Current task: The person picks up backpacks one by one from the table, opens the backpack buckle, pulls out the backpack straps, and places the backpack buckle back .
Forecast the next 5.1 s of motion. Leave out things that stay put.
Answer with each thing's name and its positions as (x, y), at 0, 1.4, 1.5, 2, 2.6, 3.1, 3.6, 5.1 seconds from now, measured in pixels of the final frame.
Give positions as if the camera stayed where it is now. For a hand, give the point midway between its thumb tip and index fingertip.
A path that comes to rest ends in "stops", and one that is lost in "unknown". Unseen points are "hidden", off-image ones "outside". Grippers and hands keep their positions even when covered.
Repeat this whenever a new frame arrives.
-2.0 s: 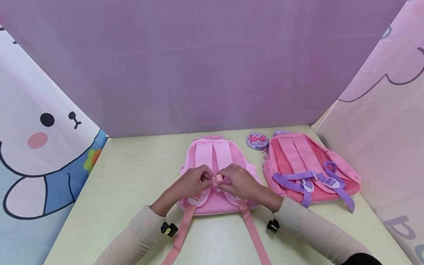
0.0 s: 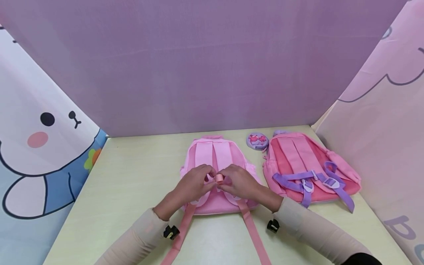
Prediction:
left hand: (216, 182) (219, 180) (219, 180) (226, 182) (213, 184) stops

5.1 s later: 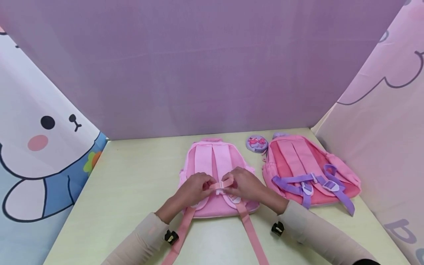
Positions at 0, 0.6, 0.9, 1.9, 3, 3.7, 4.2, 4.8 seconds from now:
left hand: (214, 189) (214, 189) (214, 189) (214, 189) (215, 190) (215, 191) (215, 191) (208, 181)
right hand: (222, 187) (225, 189) (226, 188) (231, 186) (238, 187) (242, 187) (244, 187) (246, 176)

